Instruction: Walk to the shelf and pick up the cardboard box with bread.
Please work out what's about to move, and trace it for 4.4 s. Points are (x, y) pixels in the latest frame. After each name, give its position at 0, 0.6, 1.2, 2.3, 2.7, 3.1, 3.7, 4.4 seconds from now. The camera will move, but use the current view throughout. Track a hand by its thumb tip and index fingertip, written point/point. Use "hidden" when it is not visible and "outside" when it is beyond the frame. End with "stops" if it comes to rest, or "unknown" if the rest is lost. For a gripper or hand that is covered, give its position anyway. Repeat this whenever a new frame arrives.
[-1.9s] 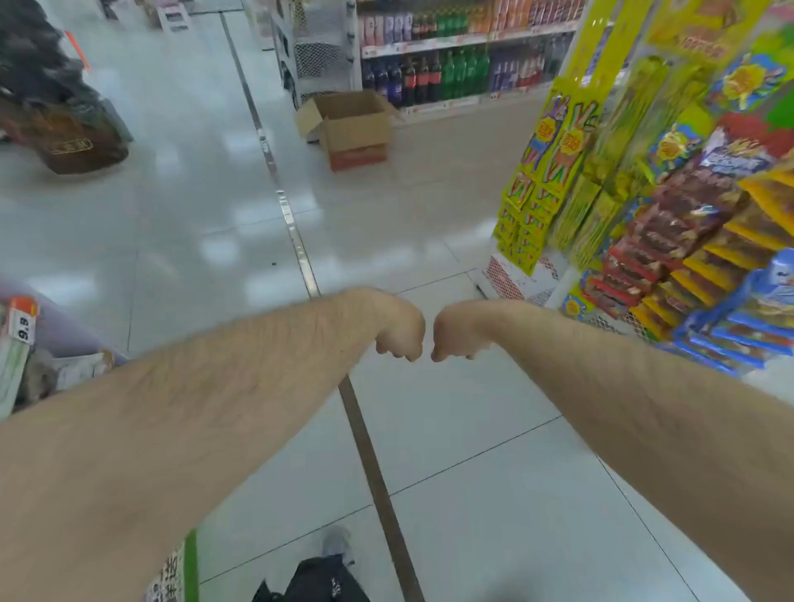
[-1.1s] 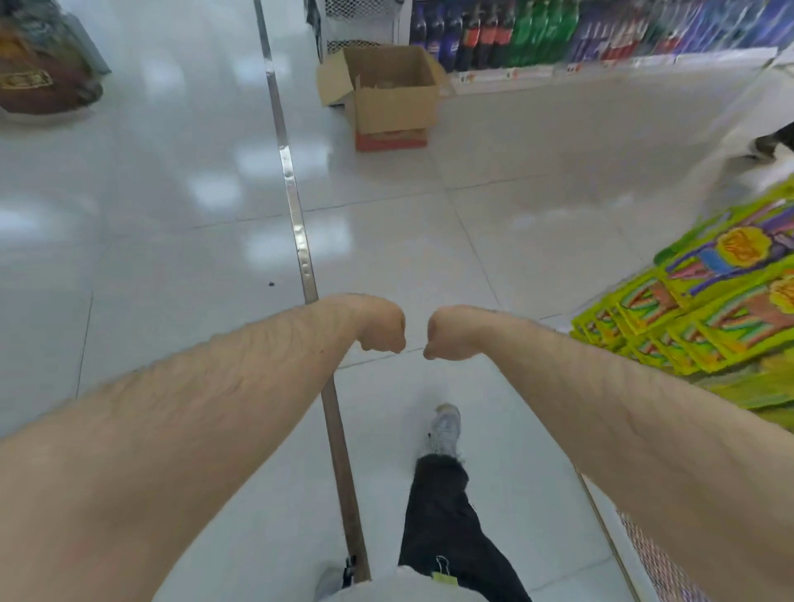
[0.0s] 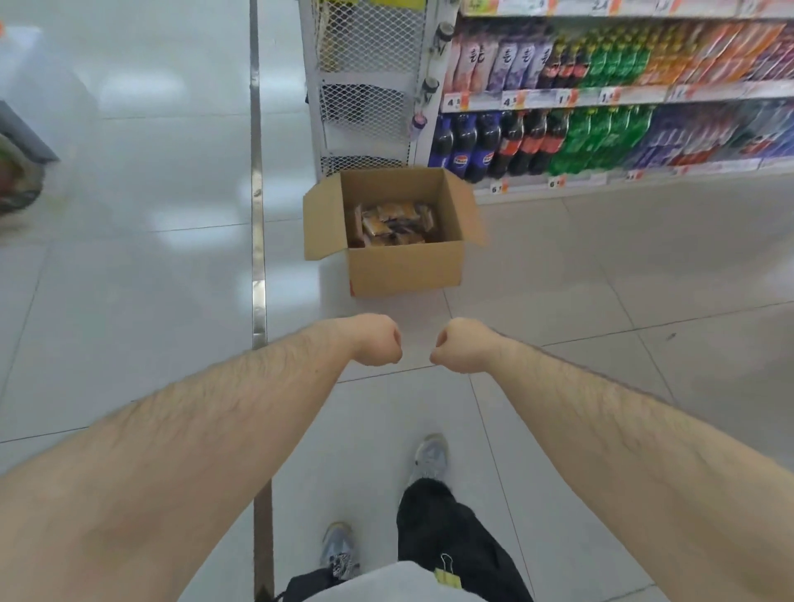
left hand: (394, 349)/(395, 354) (455, 194)/(459, 199) (470, 198)/(467, 202) (402, 200)/(400, 205) (338, 241)/(325, 255) (333, 221)/(321, 241) (393, 187)/(379, 189) (364, 189)/(364, 189)
right hand: (436, 354)/(447, 361) (470, 204)/(471, 211) (476, 210)/(478, 217) (412, 199)/(417, 200) (406, 218)/(411, 216) (410, 207)/(415, 205) (434, 182)/(440, 183) (435, 186)/(438, 187)

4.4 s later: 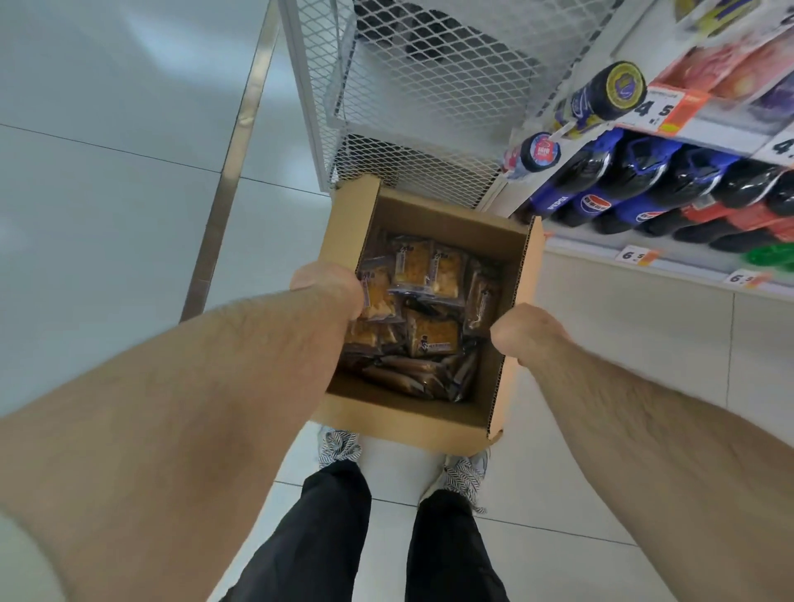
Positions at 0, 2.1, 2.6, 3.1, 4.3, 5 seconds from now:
open cardboard box: (419, 323) hidden outside hidden hidden hidden

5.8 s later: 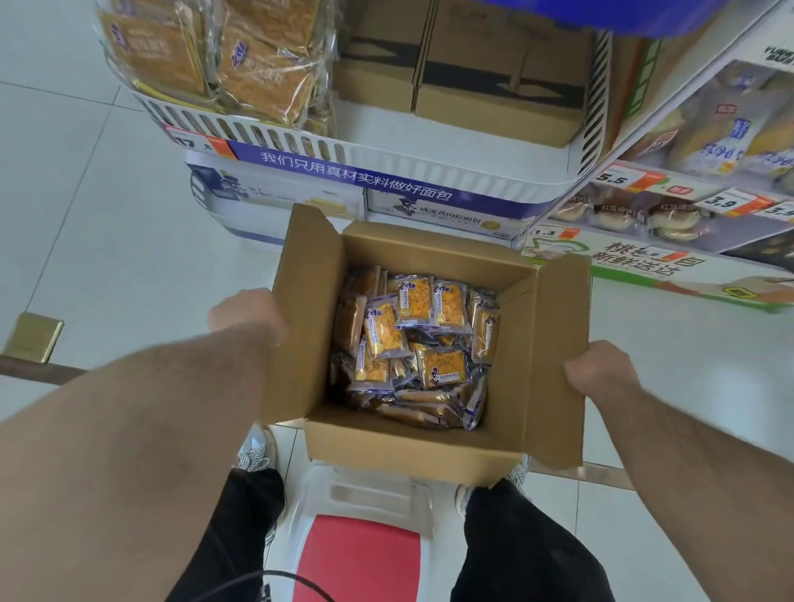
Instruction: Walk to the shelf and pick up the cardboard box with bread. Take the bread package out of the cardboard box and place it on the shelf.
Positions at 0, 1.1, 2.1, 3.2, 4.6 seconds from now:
open cardboard box: (424, 354) (390, 346) stops
stack of wrapped bread packages: (432, 303) (435, 299) (430, 309) (409, 285) (393, 85)
left hand: (265, 321)/(263, 312) (394, 312)/(384, 287) (431, 299)/(417, 282) (395, 282)/(400, 272) (347, 167)/(343, 120)
right hand: (574, 370)/(576, 367) (443, 313)/(450, 304) (415, 311)/(428, 303) (420, 284)/(424, 272) (388, 101)/(401, 78)

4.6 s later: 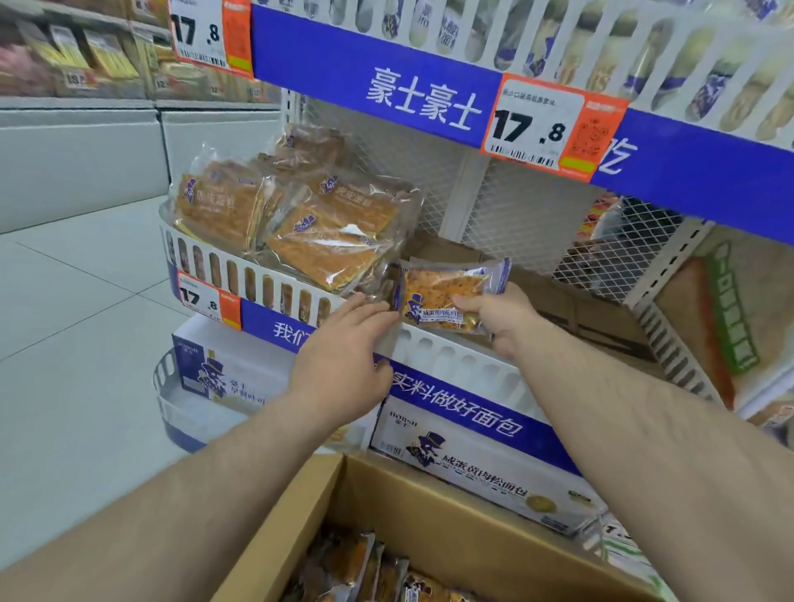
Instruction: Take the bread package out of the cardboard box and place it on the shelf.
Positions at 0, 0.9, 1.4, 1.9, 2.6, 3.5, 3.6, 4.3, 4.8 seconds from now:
stack of wrapped bread packages: (447, 298) (435, 315) (431, 304) (431, 304) (431, 304) (431, 304) (431, 304) (431, 304) hidden
stack of wrapped bread packages: outside outside outside outside outside (378, 581) (374, 591) (477, 268) (440, 313)
left hand: (389, 350)/(401, 296) (426, 377)/(427, 319) (392, 593)/(398, 558) (379, 587)/(382, 533) outside/(291, 549) (374, 450)/(373, 504) (376, 531)/(380, 516) (376, 306)/(377, 308) (382, 353)/(392, 324)
right hand: (446, 303)/(461, 289) (480, 318)/(508, 307) outside outside outside (384, 535)/(373, 505) (380, 537)/(376, 502) (455, 289)/(461, 257) (424, 338)/(416, 320)

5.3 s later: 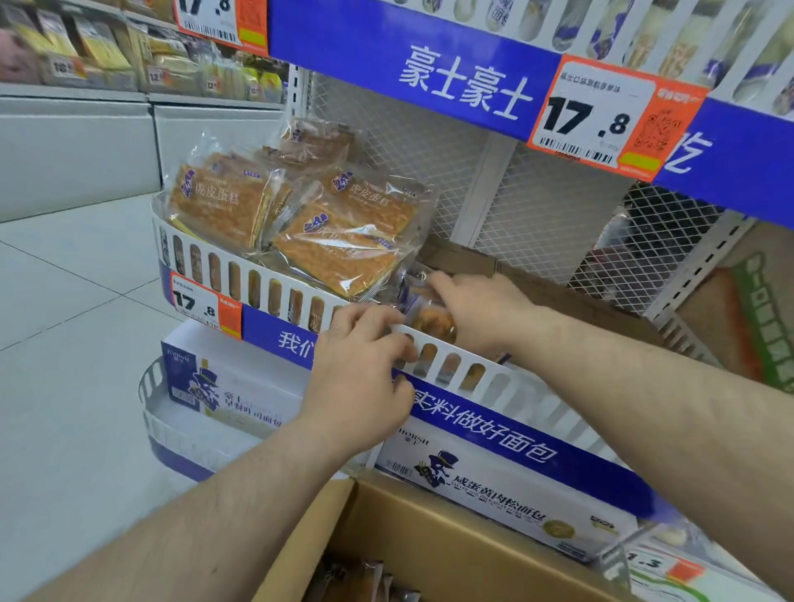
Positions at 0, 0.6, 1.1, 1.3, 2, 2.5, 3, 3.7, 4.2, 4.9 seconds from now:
stack of wrapped bread packages: hidden (486, 298) (478, 301) (481, 303) (454, 296) stops
stack of wrapped bread packages: (434, 329) (480, 333) (465, 334) (467, 337) (454, 333) (454, 333) (454, 333) (454, 333) (454, 333) hidden
stack of wrapped bread packages: outside outside outside outside outside outside outside outside outside (507, 398)
left hand: (408, 371)/(411, 354) (457, 338)/(472, 285) (428, 343)/(465, 285) (444, 354)/(463, 295) (472, 594)/(484, 563) outside outside (499, 582)/outside outside (477, 367)/(480, 333)
right hand: (435, 351)/(425, 282) (482, 366)/(514, 319) (464, 362)/(456, 348) (462, 367)/(459, 351) (521, 576)/(529, 594) outside outside outside outside/(495, 584) (527, 433)/(529, 386)

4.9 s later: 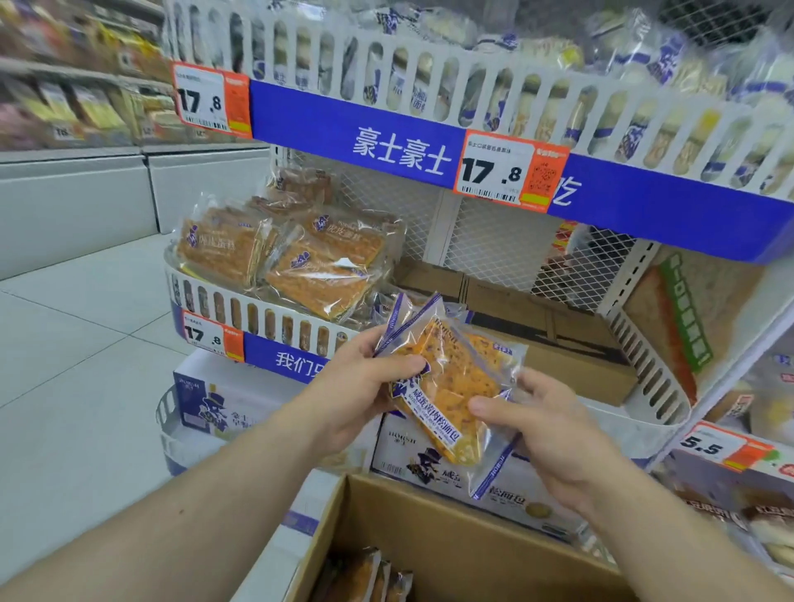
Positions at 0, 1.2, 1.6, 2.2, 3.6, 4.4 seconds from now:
stack of wrapped bread packages: (395, 304) hidden (458, 319) (421, 311) stops
stack of wrapped bread packages: hidden hidden (449, 355) hidden (421, 344) (421, 344)
stack of wrapped bread packages: (452, 387) (475, 363) (558, 353) (504, 354) (511, 356) (511, 356)
left hand: (425, 365)/(427, 340) (432, 348)/(441, 346) (420, 342)/(445, 335) (483, 367)/(479, 356) outside outside/(526, 586)
right hand: (465, 411)/(472, 378) (497, 358)/(481, 359) (577, 355)/(560, 344) (501, 348)/(537, 341) outside (529, 580)/(536, 590)

